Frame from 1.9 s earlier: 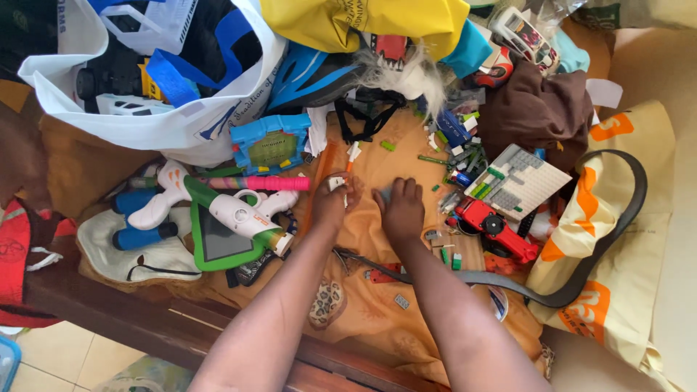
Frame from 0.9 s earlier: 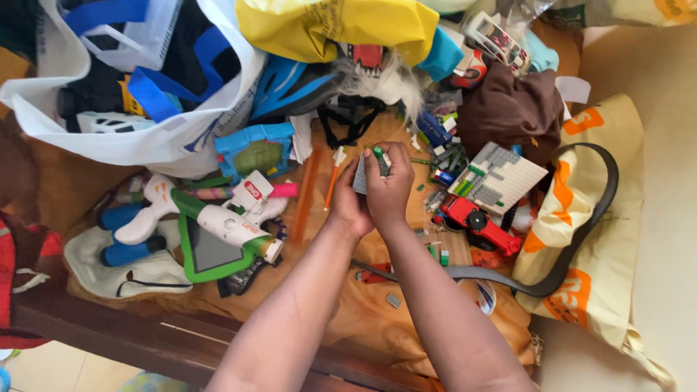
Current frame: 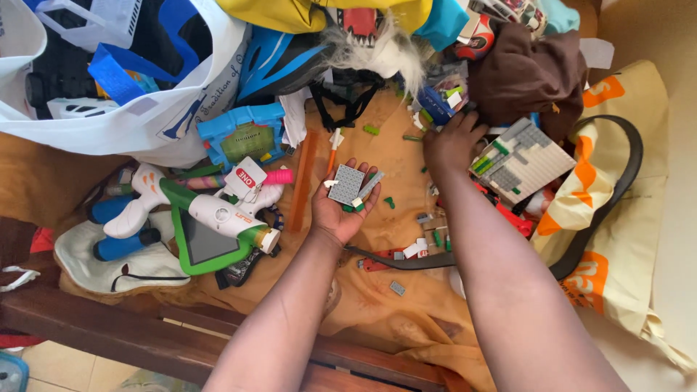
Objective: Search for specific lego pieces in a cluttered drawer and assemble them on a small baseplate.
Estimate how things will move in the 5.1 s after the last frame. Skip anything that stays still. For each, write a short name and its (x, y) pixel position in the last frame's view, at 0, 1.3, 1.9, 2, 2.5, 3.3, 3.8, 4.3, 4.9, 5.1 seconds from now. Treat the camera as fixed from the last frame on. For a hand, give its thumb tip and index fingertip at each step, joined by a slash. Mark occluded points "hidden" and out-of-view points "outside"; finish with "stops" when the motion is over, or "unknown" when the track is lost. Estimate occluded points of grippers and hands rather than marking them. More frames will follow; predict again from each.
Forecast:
white lego baseplate: (522, 160) (522, 160) (522, 160) (522, 160) (522, 160) (381, 193) (356, 197) (352, 188) (343, 181) (337, 183)
small square grey lego plate: (346, 184) hidden hidden hidden (347, 203) hidden hidden hidden hidden hidden
long grey lego beam: hidden (384, 135) (351, 156) (349, 159) (336, 185) hidden hidden hidden hidden hidden
dark grey oblong lego plate: hidden (394, 151) (394, 151) (394, 151) (394, 151) (394, 151) (394, 151) (394, 151) (406, 155) (410, 157)
left hand: (332, 171)/(352, 161) (336, 163)/(361, 150) (333, 169)/(362, 159) (330, 170)/(357, 160) (335, 173)/(353, 159) (338, 175)/(360, 166) (329, 169)/(359, 164) (317, 165)/(342, 154) (311, 168)/(336, 155) (308, 167)/(337, 155)
right hand: (426, 129)/(462, 113) (335, 203)/(338, 179) (327, 220)/(329, 198) (327, 222)/(327, 200) (440, 164)/(475, 153) (388, 175)/(406, 159) (364, 181)/(382, 157) (419, 126)/(440, 112) (406, 159)/(404, 149) (403, 152)/(403, 144)

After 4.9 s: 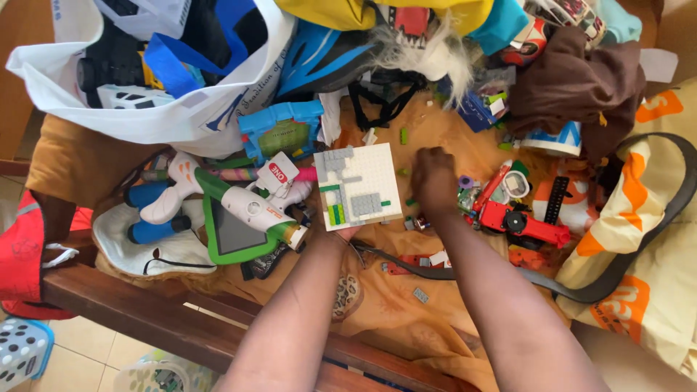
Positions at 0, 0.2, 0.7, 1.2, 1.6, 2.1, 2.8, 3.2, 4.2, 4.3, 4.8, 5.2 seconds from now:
white lego baseplate: (357, 186) (354, 188) (353, 183) (339, 190) (339, 182) stops
dark grey oblong lego plate: (421, 163) (425, 165) (382, 178) (347, 188) (346, 179) (344, 177) (345, 182) (348, 184) (349, 182) (348, 182) (351, 180) (346, 182)
blue and red battery: (413, 218) (413, 218) (413, 218) (413, 218) (418, 226) (456, 191) (493, 157) hidden hidden hidden hidden hidden
clear plastic wrapper with small cups: hidden hidden (453, 203) (453, 203) (453, 203) (453, 203) (478, 193) (487, 179) stops
handful of small lego pieces: hidden hidden hidden hidden hidden hidden (447, 217) (447, 217) (394, 240) (387, 230) (395, 217) (403, 203)
left hand: (326, 173)/(351, 161) (324, 172)/(353, 160) (336, 178)/(351, 162) (310, 169)/(332, 156) (308, 171)/(331, 152) (305, 169)/(331, 153) (308, 168)/(335, 153) (312, 168)/(337, 155) (312, 170)/(339, 157) (312, 169)/(339, 156) (309, 169)/(338, 153) (309, 171)/(332, 154)
right hand: (420, 167)/(419, 157) (418, 160)/(418, 152) (330, 189)/(327, 176) (411, 174)/(412, 165) (405, 231)/(414, 215) (477, 171)/(491, 162) (514, 191)/(510, 186) (448, 213)/(470, 190) (401, 259)/(402, 248) (396, 242)/(407, 237) (368, 226)/(368, 213) (394, 225)/(395, 212)

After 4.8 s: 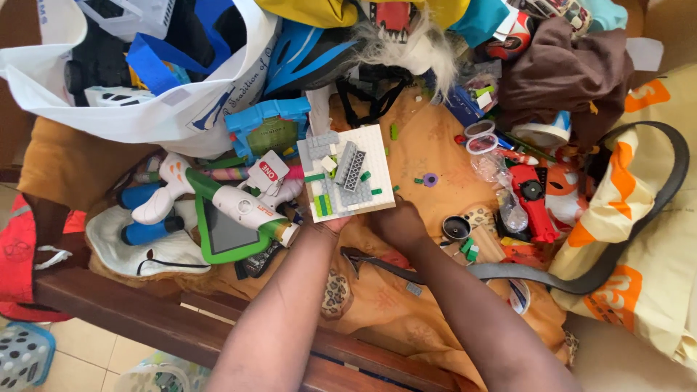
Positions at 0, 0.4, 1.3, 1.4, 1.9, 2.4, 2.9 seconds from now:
white lego baseplate: (345, 173) (341, 175) (333, 179) (333, 179) (325, 182) (265, 220) (35, 381)
dark grey oblong lego plate: (354, 170) (348, 172) (341, 175) (340, 175) (332, 178) (272, 215) (39, 374)
light grey oblong lego brick: (345, 162) (339, 164) (330, 168) (329, 168) (321, 171) (257, 211) (19, 379)
handful of small lego pieces: (397, 207) (405, 194) hidden hidden hidden (342, 197) (85, 319)
left hand: (309, 159)/(339, 143) (309, 161)/(332, 144) (300, 167)/(325, 149) (299, 169)/(323, 151) (292, 171)/(317, 150) (209, 214)/(242, 181) outside
right hand: (370, 217)/(370, 204) (396, 216)/(396, 203) (379, 124)/(384, 121) (372, 133)/(376, 129) (355, 200)/(355, 194) (339, 190)/(336, 195) (78, 304)/(88, 306)

